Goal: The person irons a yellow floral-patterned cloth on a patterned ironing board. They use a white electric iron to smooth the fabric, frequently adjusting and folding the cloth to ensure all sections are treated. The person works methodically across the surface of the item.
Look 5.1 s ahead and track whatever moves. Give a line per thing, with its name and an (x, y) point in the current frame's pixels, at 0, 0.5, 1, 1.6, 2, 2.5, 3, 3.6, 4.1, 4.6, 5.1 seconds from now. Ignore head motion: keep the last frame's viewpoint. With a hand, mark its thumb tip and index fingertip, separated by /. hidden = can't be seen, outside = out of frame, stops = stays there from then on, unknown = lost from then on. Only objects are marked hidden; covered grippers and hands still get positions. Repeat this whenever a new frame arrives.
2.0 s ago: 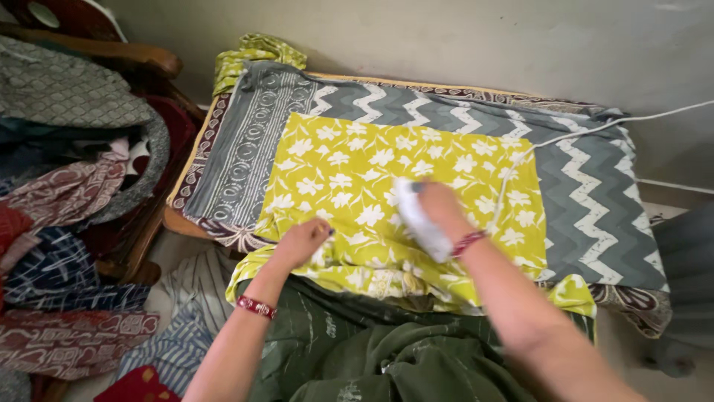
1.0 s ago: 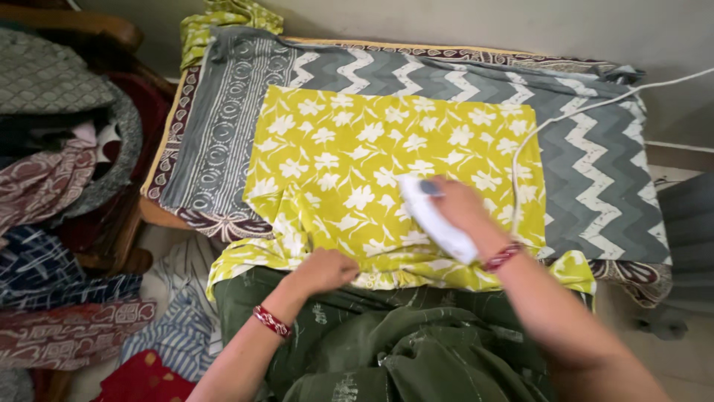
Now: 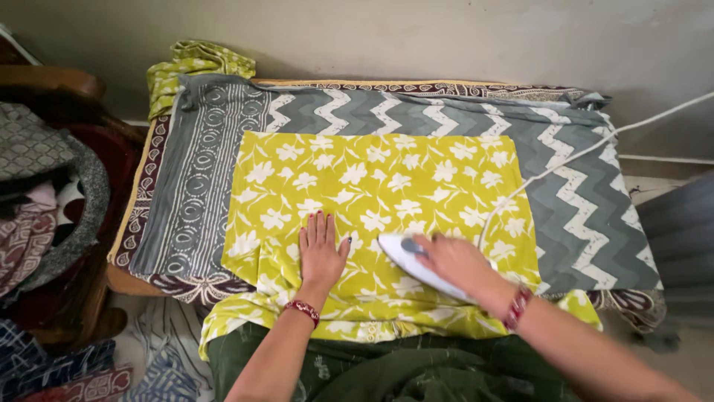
white electric iron: (424, 265) (391, 227) (506, 176) (524, 193) (501, 177) (479, 153) (453, 152) (413, 163) (396, 148) (402, 146) (452, 144)
left hand: (347, 241)/(327, 216) (346, 239)/(327, 212) (346, 236)/(329, 211) (366, 206)/(349, 181) (367, 205)/(350, 182) (370, 203)/(352, 181) (372, 202)/(354, 179) (272, 158)/(247, 154) (265, 156)/(251, 157) (259, 151)/(244, 151) (260, 149)/(245, 148)
right hand: (418, 252)/(418, 236) (390, 219)/(387, 208) (504, 155)/(514, 145) (523, 171)/(534, 159) (497, 157)/(508, 147) (472, 137)/(490, 126) (445, 142)/(463, 129) (408, 160)/(418, 141) (386, 142)/(398, 126) (392, 142)/(399, 124) (445, 140)/(452, 125)

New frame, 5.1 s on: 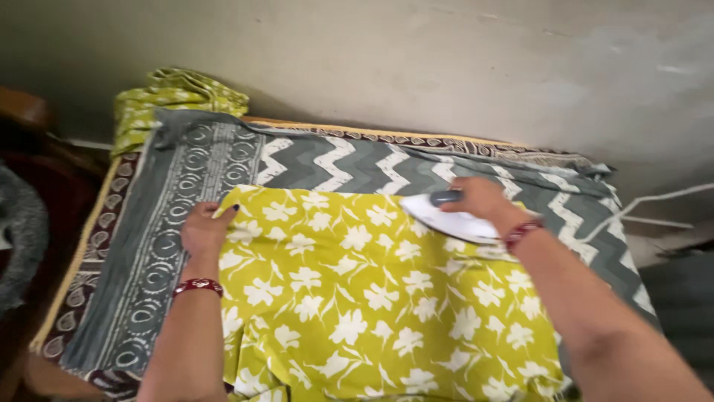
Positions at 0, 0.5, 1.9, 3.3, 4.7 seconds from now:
white electric iron: (452, 217) (433, 211) (486, 233) (349, 201) (345, 221)
yellow floral garment: (379, 296) (379, 296) (367, 306) (369, 289) (374, 284)
left hand: (234, 211)/(215, 209) (237, 209)/(218, 206) (268, 205)/(271, 205) (223, 185)/(217, 185) (235, 198)/(222, 190)
right hand: (445, 212)/(451, 195) (425, 210)/(432, 191) (487, 222)/(501, 209) (331, 196)/(342, 176) (322, 217)/(333, 196)

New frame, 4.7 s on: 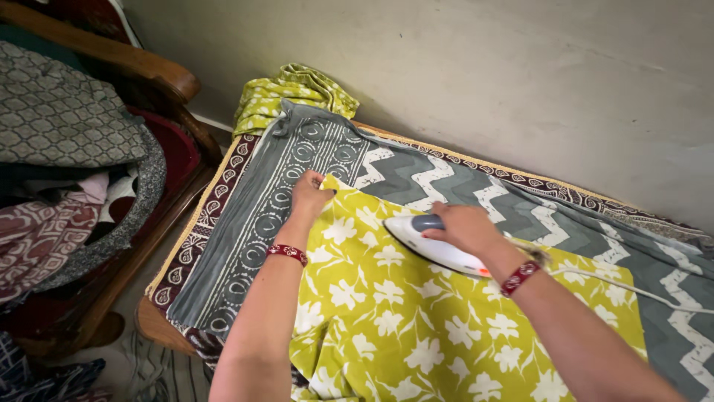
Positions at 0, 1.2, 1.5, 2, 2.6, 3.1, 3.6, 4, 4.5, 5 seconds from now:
white electric iron: (436, 242) (631, 333) outside (644, 328) outside outside stops
yellow floral garment: (446, 313) (439, 323) (421, 321) (421, 321) (421, 321) (423, 342) (396, 330) (369, 309) (380, 306) (392, 325)
left hand: (335, 193)/(324, 183) (320, 187)/(314, 175) (461, 275)/(454, 238) (536, 353)/(524, 307) (497, 332)/(490, 297) (307, 275)/(281, 266) (230, 235)/(217, 224) (223, 253)/(210, 235) (254, 347)/(239, 296) (343, 370)/(349, 343)
right hand: (425, 234)/(438, 216) (623, 302)/(649, 301) (648, 397)/(678, 400) (661, 303)/(688, 301) outside (639, 352)/(655, 343) (592, 266)/(596, 266) (577, 272)/(584, 253) outside outside

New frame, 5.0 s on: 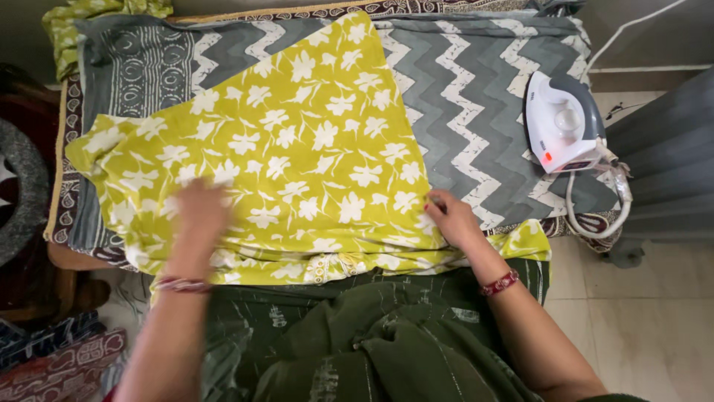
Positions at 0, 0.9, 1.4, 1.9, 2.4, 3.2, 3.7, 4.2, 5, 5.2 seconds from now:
white electric iron: (562, 123) (552, 124) (441, 187) (435, 172) (419, 145) (393, 80) (433, 158) (432, 161) (426, 157) (421, 156)
yellow floral garment: (279, 173) (257, 170) stops
left hand: (228, 213)/(228, 194) (417, 186)/(421, 158) (399, 163)/(402, 143) (358, 169)/(354, 149) (344, 173)/(331, 152) (344, 173)/(330, 153) (342, 172)/(331, 153) (354, 169)/(365, 152) (375, 157)/(375, 148) (375, 155)/(375, 146)
right hand: (425, 210)/(429, 197) (570, 115)/(591, 91) (458, 182)/(456, 144) (446, 167)/(437, 130) (429, 140)/(421, 104) (399, 71)/(393, 33) (441, 152)/(432, 115) (443, 158)/(431, 121) (442, 154)/(425, 119) (439, 152)/(421, 116)

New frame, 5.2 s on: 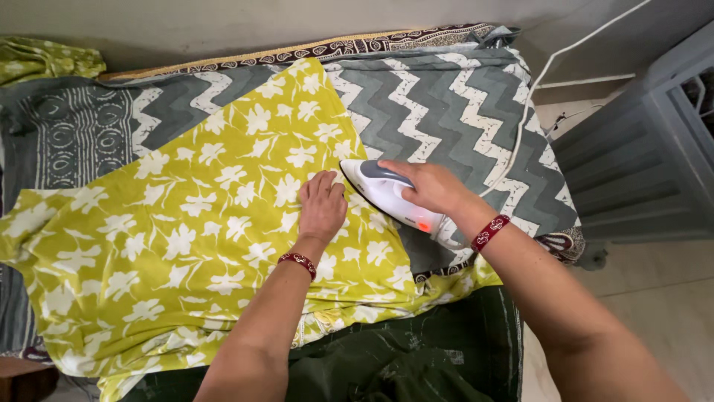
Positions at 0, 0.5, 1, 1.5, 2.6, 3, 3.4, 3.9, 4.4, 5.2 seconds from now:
white electric iron: (388, 193) (348, 157) (417, 190) (448, 218) (437, 224) (425, 226) (402, 216) (383, 192) (358, 151) (348, 161)
yellow floral garment: (218, 229) (218, 229) (218, 229) (227, 218) (232, 220) (228, 225) (221, 227) (220, 227) (237, 235) (227, 236)
left hand: (342, 197)/(340, 188) (336, 196)/(333, 177) (340, 192)/(339, 174) (364, 169)/(370, 160) (380, 191)/(383, 190) (367, 179)/(372, 175) (352, 148)/(351, 146) (340, 118)/(338, 121) (322, 75)/(318, 78) (299, 48)/(295, 45)
right hand: (405, 191)/(382, 158) (358, 151)/(341, 119) (424, 186)/(413, 150) (460, 219)/(449, 191) (450, 228)/(434, 201) (436, 226)/(426, 198) (411, 214)/(406, 186) (390, 185)/(387, 158) (364, 139)/(362, 114) (353, 146)/(350, 120)

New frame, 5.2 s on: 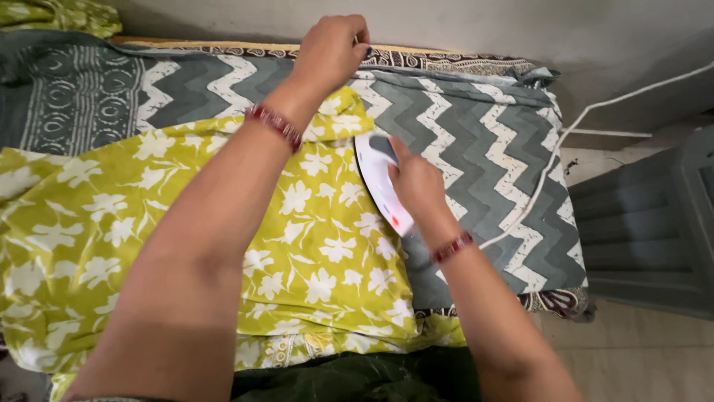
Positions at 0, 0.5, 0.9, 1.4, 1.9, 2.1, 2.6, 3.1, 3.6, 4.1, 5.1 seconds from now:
white electric iron: (383, 181) (379, 150) (394, 199) (388, 181) (494, 188) (514, 200) stops
yellow floral garment: (240, 240) (211, 227) (211, 227) (211, 227) (211, 227) (211, 227) (214, 279) (218, 283) (118, 291) (138, 145) (199, 231)
left hand: (364, 50)/(360, 46) (319, 258)/(318, 231) (327, 255)/(323, 228) (329, 252)/(324, 224) (328, 250)/(322, 222) (329, 249)/(323, 222) (412, 369)/(402, 313) (401, 378)/(394, 327) (368, 190)/(379, 138) unknown
right hand: (392, 166)/(395, 137) (389, 135)/(396, 107) (410, 193)/(416, 164) (399, 163)/(404, 133) (498, 174)/(516, 147) (444, 228)/(455, 221) (432, 311)/(436, 302) (459, 309)/(458, 301) (441, 334)/(457, 293) (289, 271)/(277, 247) (525, 220)/(531, 211)

